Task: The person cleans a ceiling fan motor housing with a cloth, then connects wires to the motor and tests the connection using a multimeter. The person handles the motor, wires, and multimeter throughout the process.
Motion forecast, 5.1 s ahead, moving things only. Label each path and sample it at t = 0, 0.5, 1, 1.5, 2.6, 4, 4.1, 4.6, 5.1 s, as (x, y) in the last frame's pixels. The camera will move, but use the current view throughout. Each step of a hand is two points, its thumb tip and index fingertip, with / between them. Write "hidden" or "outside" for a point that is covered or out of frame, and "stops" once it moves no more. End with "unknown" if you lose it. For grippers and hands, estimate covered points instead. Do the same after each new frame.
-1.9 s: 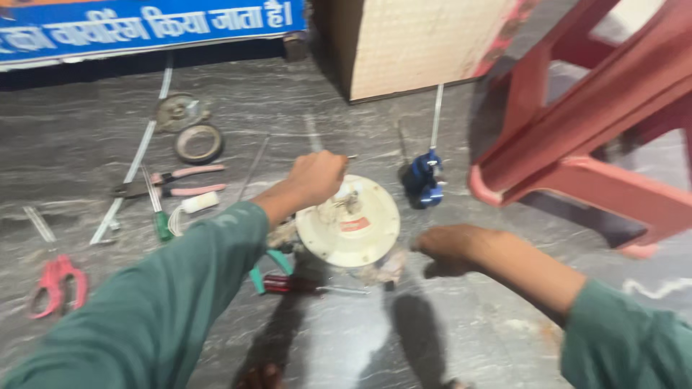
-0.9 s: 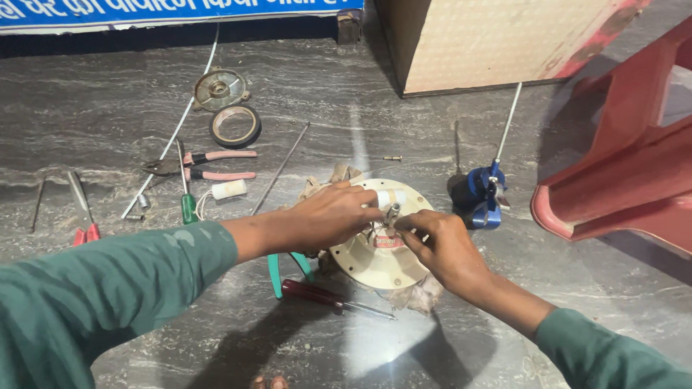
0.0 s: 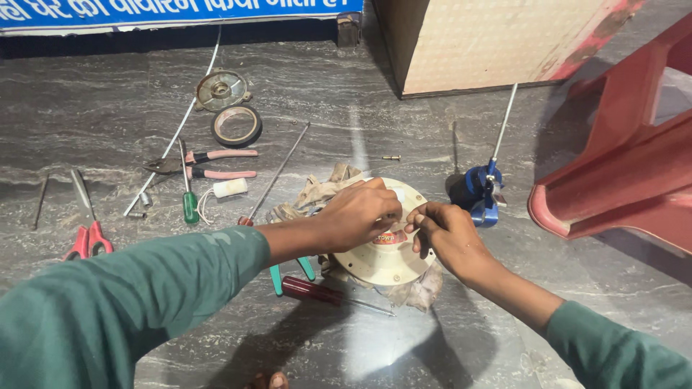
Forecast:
left hand: (393, 228)/(391, 223) (389, 226)/(388, 222) (385, 221)/(390, 218) (394, 215)/(394, 214) (392, 210)/(391, 211) (387, 210)/(392, 207) (391, 213)/(391, 209) (395, 211)/(391, 210) (389, 202)/(388, 200)
right hand: (416, 216)/(408, 224) (405, 221)/(407, 231) (411, 218)/(408, 224) (424, 230)/(405, 211) (426, 216)/(428, 220) (399, 218)/(414, 229) (410, 221)/(418, 228) (422, 217)/(423, 226) (415, 204)/(419, 204)

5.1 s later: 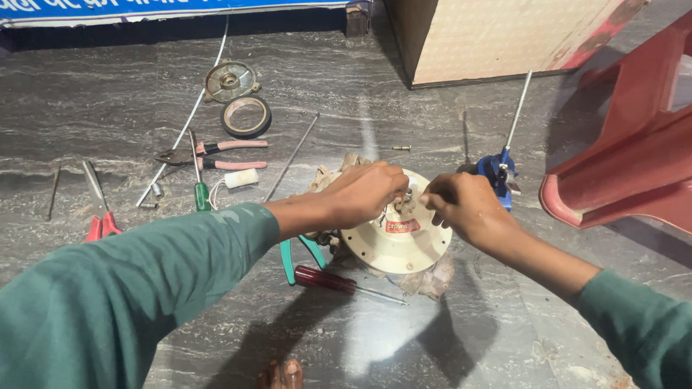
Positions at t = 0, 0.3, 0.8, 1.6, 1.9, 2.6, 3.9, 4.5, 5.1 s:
dirty beige patterned cloth: (333, 177) (333, 177) (333, 177) (333, 177) (333, 177) (333, 177) (333, 177) (337, 186) (337, 199)
left hand: (399, 197)/(397, 195) (403, 189)/(403, 185) (368, 216)/(378, 201) (388, 196)/(383, 184) (376, 217)/(381, 189) (372, 68)/(449, 101) (354, 140)/(335, 136) (339, 219)/(339, 196) (333, 208)/(332, 197)
right hand: (424, 198)/(428, 198) (426, 189)/(419, 187) (407, 245)/(412, 246) (418, 198)/(418, 208) (424, 214)/(422, 213) (419, 182)/(420, 106) (441, 231)/(443, 173) (386, 207)/(410, 212) (387, 195)/(409, 189)

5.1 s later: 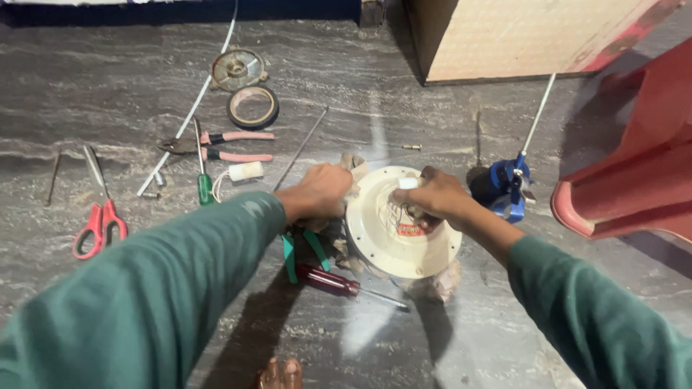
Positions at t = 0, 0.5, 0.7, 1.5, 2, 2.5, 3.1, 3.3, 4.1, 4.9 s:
cream ceiling fan motor: (403, 224) (424, 218) (433, 229) (432, 226) (446, 230) stops
dirty beige patterned cloth: (346, 200) (319, 174) (302, 131) (424, 109) (493, 118) (474, 122) (474, 86) (520, 100) (526, 115) (521, 140)
left hand: (338, 204)/(337, 192) (287, 119)/(284, 107) (286, 78)/(268, 61) (401, 30)/(385, 12) outside (486, 102)/(498, 69) outside (457, 18)/(512, 31) (497, 32)/(534, 46) (548, 45)/(508, 31)
right hand: (394, 193)/(416, 188) (415, 196)/(436, 193) (420, 204)/(444, 205) (435, 201)/(441, 203) outside (449, 107)/(471, 40) (441, 110)/(503, 43) (496, 46)/outside (411, 105)/(419, 31) (522, 45)/(544, 38)

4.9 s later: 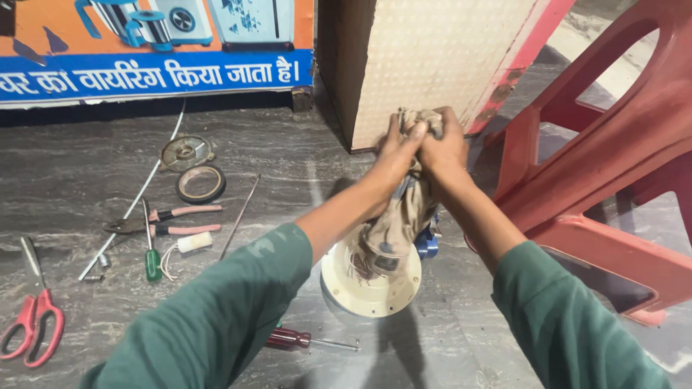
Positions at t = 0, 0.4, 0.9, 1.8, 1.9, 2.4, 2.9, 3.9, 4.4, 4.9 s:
dirty beige patterned cloth: (402, 194) (458, 163) (384, 178) (402, 53) (373, 71) (409, 243) (366, 84) (408, 122) (445, 132) (461, 142)
left hand: (424, 125)/(402, 115) (454, 183)/(445, 145) (387, 25)/(395, 31) (371, 87)/(405, 83) (357, 75)/(395, 73) (411, 155)/(437, 181) (338, 120)/(371, 122) (366, 48)/(441, 56) (446, 50)/(448, 50) (431, 83)/(456, 108)
right hand: (410, 125)/(426, 119) (489, 111)/(488, 116) (404, 102)/(411, 100) (359, 148)/(354, 87) (398, 146)/(355, 118) (525, 15)/(417, 12) (423, 103)/(343, 81) (405, 95)/(447, 46) (473, 33)/(478, 42) unknown

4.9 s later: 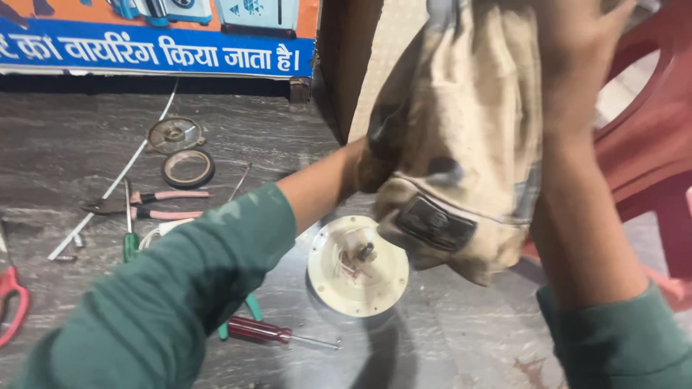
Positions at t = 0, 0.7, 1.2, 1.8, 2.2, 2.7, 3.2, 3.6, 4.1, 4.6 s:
cream ceiling fan motor: (358, 267) (358, 267) (358, 267) (358, 267) (358, 267) (358, 267) (351, 265) (356, 268) (358, 271) (454, 382)
dirty beige patterned cloth: (460, 146) (453, 157) (424, 116) (374, 124) (369, 137) (269, 137) (255, 176) (245, 200) stops
left hand: (434, 83)/(457, 112) (438, 128)/(453, 140) (382, 65)/(425, 97) (326, 62)/(387, 77) (324, 58)/(377, 61) (271, 93)/(271, 52) unknown

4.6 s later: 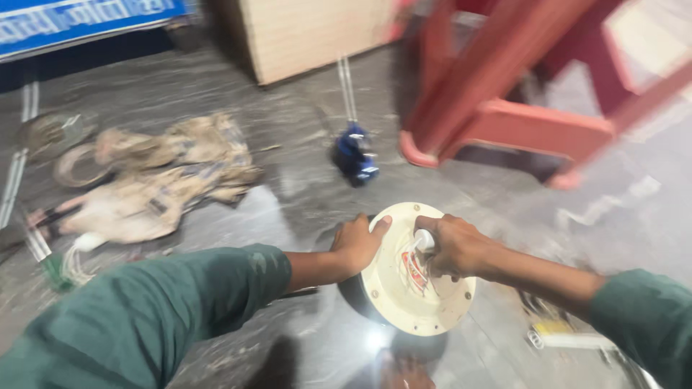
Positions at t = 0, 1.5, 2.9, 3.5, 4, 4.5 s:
cream ceiling fan motor: (416, 270) outside hidden hidden hidden hidden
dirty beige patterned cloth: (162, 178) (162, 178) (162, 178) (162, 178) (169, 163) (183, 158)
long red-handled screwdriver: (133, 263) (133, 263) (133, 263) (133, 263) (133, 263) (139, 250)
left hand: (387, 219)/(368, 229) outside (373, 192)/(367, 181) (250, 190)/(246, 179) (107, 313)/(91, 291) (177, 281)/(164, 265)
right hand: (438, 272)/(417, 243) outside (403, 190)/(401, 173) (283, 163)/(261, 142) (167, 204)/(134, 185) (206, 207)/(196, 196)

